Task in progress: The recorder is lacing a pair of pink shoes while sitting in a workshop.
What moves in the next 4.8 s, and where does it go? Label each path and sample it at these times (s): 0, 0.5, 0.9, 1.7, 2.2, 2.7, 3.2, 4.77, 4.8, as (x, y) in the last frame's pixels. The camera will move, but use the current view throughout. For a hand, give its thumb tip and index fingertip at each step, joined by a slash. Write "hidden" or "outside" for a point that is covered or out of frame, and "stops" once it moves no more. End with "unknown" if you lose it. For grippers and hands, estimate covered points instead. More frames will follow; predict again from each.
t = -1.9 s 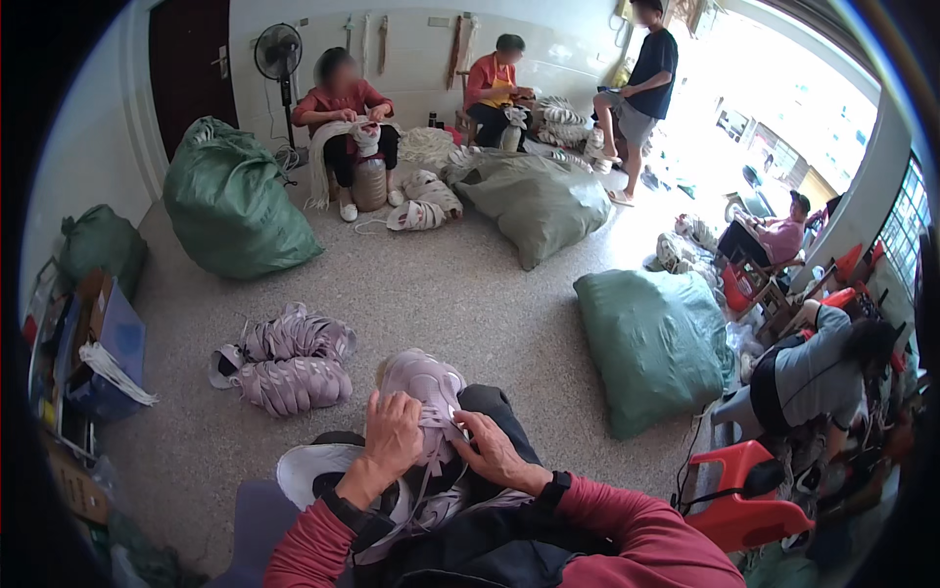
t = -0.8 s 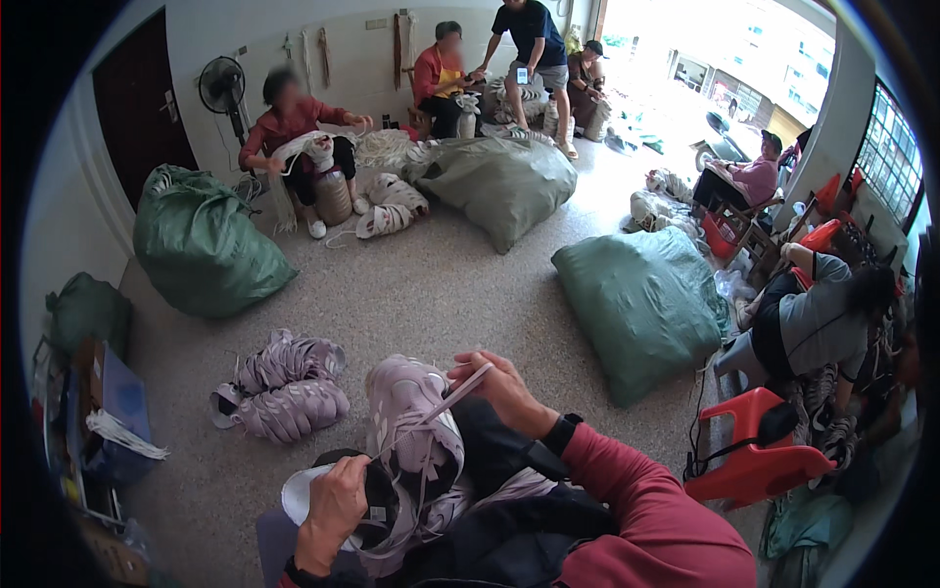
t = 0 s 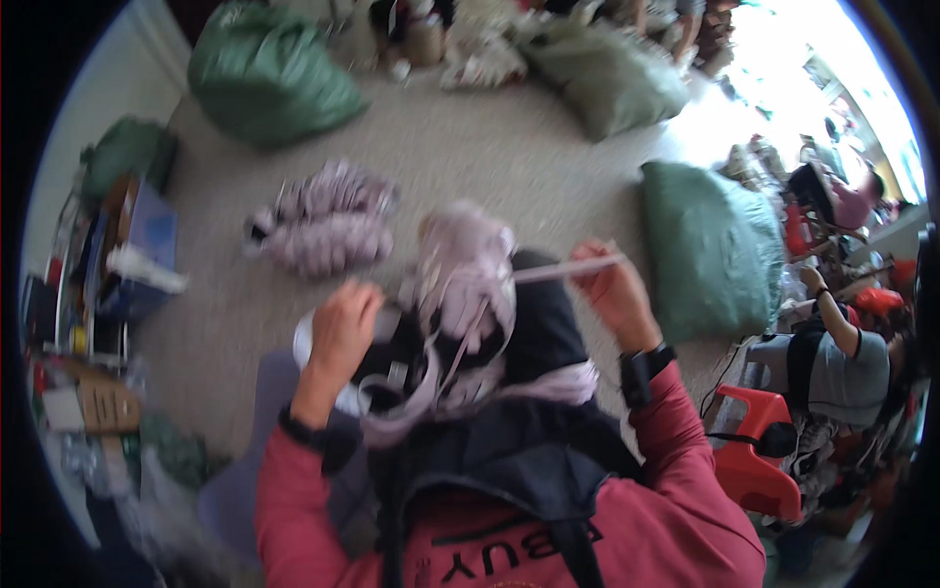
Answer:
pink shoelace: (485, 281) (480, 285) (484, 282) (478, 277) (498, 290) (509, 287) (476, 291) stops
left hand: (378, 299)/(375, 300) (440, 279)/(439, 284) (438, 288)/(436, 289) (439, 299)/(437, 290) (436, 297)/(428, 293) (436, 289)/(430, 287) (434, 302)/(428, 286) (455, 322)/(443, 314) (460, 333)/(448, 324)
right hand: (613, 243)/(586, 243) (590, 291)/(595, 268) (578, 286)/(574, 267) (473, 314)/(447, 282) (446, 309)/(431, 272) (440, 299)/(424, 267) (606, 301)/(596, 270) (527, 304)/(514, 294) (525, 302)/(513, 294)

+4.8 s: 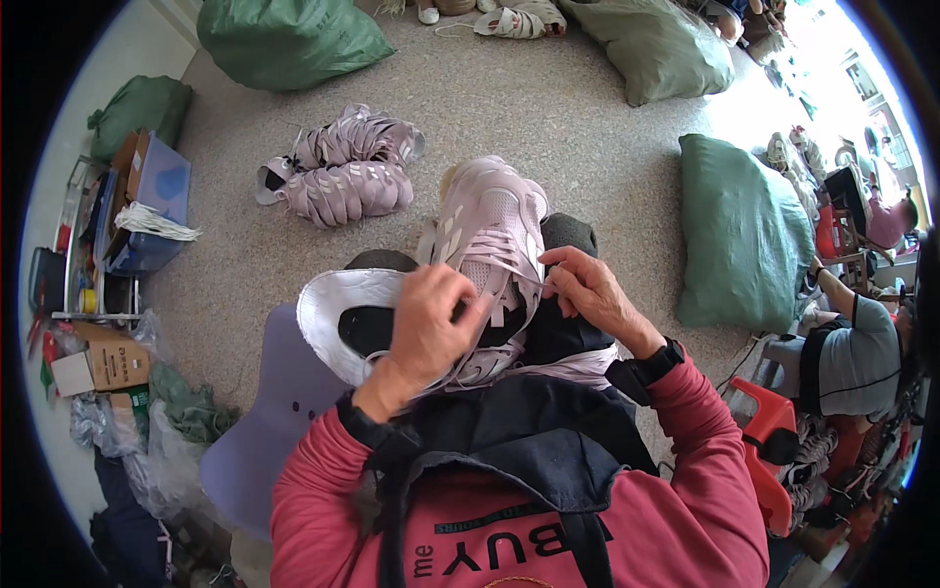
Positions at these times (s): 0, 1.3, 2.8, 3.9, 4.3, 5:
left hand: (481, 302)/(468, 292) (464, 274)/(478, 254) outside/(234, 99) (478, 325)/(466, 289) (501, 303)/(494, 289) (505, 285)/(509, 272)
right hand: (556, 272)/(543, 261) (566, 208)/(537, 240) (570, 265)/(562, 252) (533, 254)/(529, 240) (526, 261)/(518, 258) (556, 312)/(563, 315)

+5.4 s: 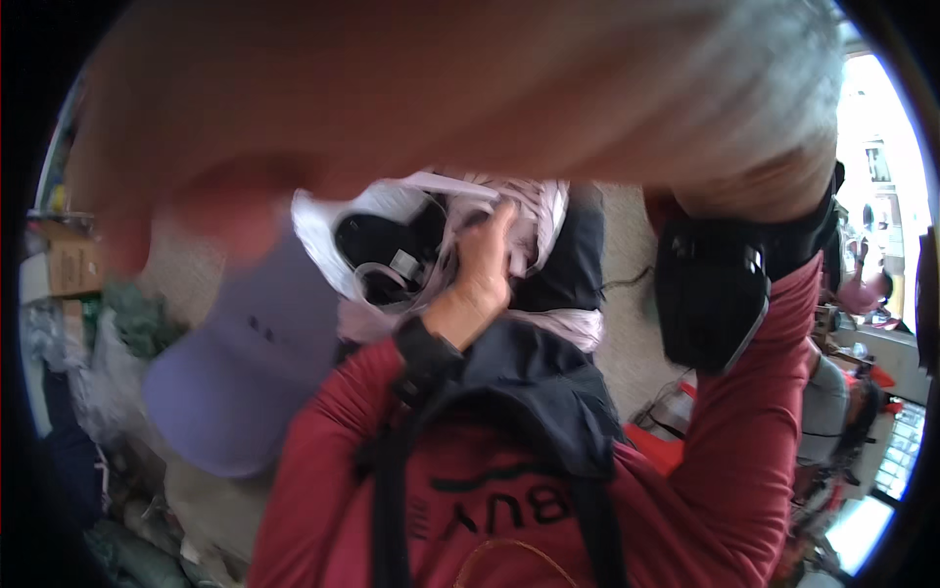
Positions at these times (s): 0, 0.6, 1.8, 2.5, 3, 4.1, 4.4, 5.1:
pink sneaker upper: (517, 209) (509, 186) (509, 187) (510, 191) (511, 186) (491, 168) (513, 182) (513, 178)
pink shoelace: (485, 193) (492, 200) (495, 196) (491, 206) (484, 199) (466, 199) (503, 197) (508, 195)
left hand: (511, 203)/(515, 204) (518, 223)/(527, 221) (522, 210)/(520, 199) (519, 217)/(516, 206) (516, 217)/(513, 206) (502, 226)/(507, 209) (514, 238)/(508, 193) (511, 205)/(517, 201)
right hand: (364, 117)/(346, 125) (522, 212)/(535, 226) (538, 189)/(538, 187) (525, 203)/(519, 199) (517, 201)/(518, 197) (772, 275)/(735, 113) (804, 458)/(890, 242) (553, 220)/(565, 171)

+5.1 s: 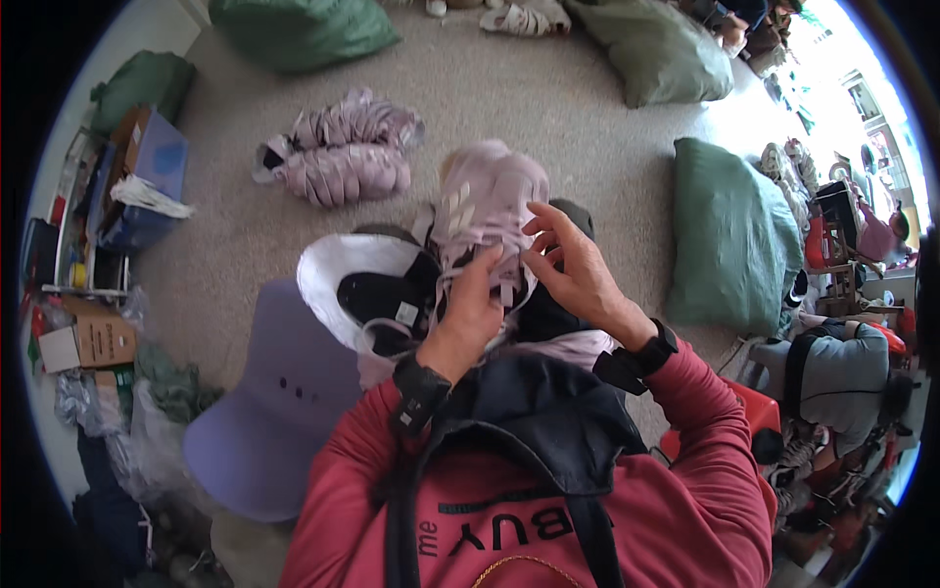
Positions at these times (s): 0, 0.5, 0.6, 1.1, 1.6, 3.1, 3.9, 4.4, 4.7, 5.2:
pink shoelace: (491, 238) (489, 245) (488, 241) (490, 239) (500, 247) (497, 243) (516, 247) (500, 235) stops
left hand: (494, 247)/(501, 242) (492, 261)/(510, 254) (493, 260)/(510, 252) (490, 256)/(505, 248) (484, 262)/(497, 253) (496, 291)/(495, 304) (501, 276)/(503, 268) (487, 271)/(497, 264) stops
right hand: (529, 255)/(531, 205) (525, 268)/(525, 215) (523, 260)/(519, 212) (521, 252)/(507, 210) (618, 249)/(613, 223) (521, 298)/(524, 293) (813, 217)/(804, 205) (533, 262)/(522, 258) (526, 260)/(519, 253) (521, 256)/(520, 249)

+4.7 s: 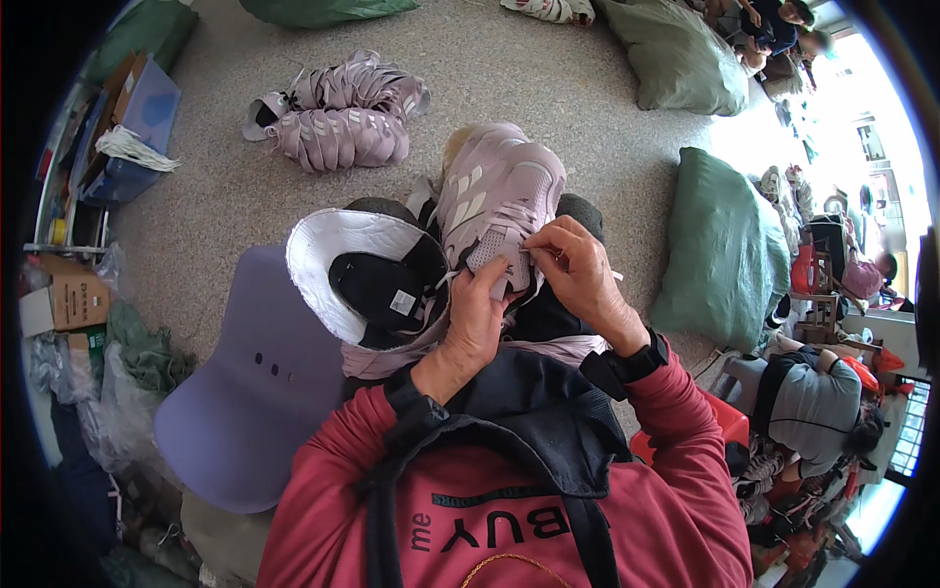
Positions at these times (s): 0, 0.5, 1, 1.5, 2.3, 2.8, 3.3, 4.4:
pink sneaker upper: (499, 215) (501, 214) (501, 213) (501, 214) (493, 211) (508, 239) (506, 214) (514, 216)
pink shoelace: (513, 222) (512, 221) (508, 220) (510, 214) (496, 220) (516, 232) (487, 215) (521, 225)
left hand: (495, 259)/(505, 248) (493, 259)/(502, 248) (497, 259)/(503, 244) (499, 258)/(502, 241) (510, 260)/(498, 236) (499, 295)/(505, 295) (481, 212)/(478, 208) (509, 224)/(507, 212)
right hand: (538, 251)/(532, 243) (533, 247)/(533, 239) (530, 244)/(529, 234) (523, 237)/(522, 223) (511, 233)/(498, 210) (465, 144)/(441, 114) (499, 230)/(485, 205) (552, 251)/(554, 221)

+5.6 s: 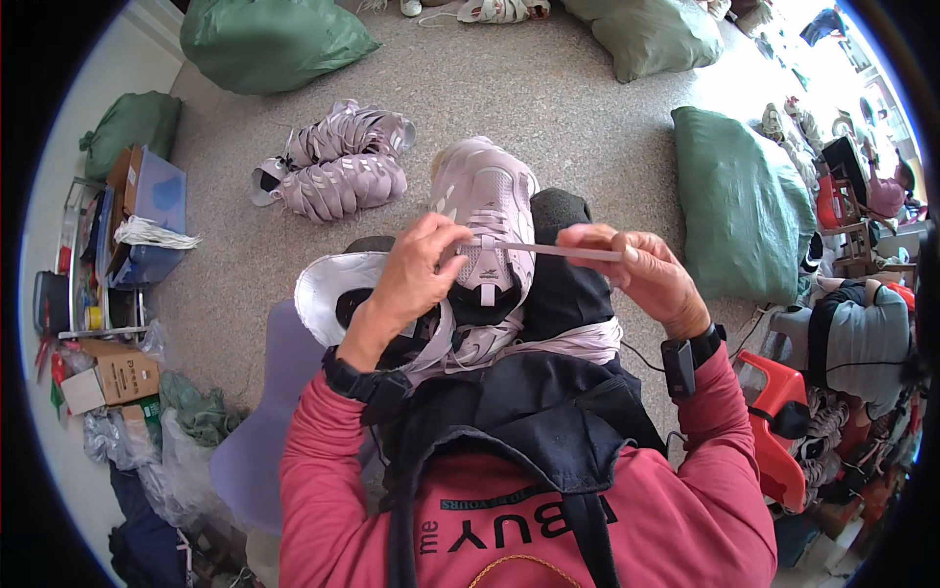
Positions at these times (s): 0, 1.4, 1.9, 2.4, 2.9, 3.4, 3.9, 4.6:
pink shoelace: (498, 241) (479, 231) (482, 229) (487, 229) (493, 237) (483, 229) (482, 239) (498, 241)
left hand: (465, 259)/(466, 235) (465, 250)/(472, 233) (465, 249)/(472, 233) (470, 248)/(477, 236) (482, 244)/(477, 236) (464, 242)/(450, 250) (408, 260)/(402, 262) (242, 283)/(244, 283)
right hand: (627, 244)/(615, 275) (504, 249)/(484, 204) (506, 238)/(484, 201) (510, 249)/(498, 208) (513, 243)/(493, 228) (502, 238)/(497, 213) (526, 267)/(521, 253) (796, 223)/(790, 248)

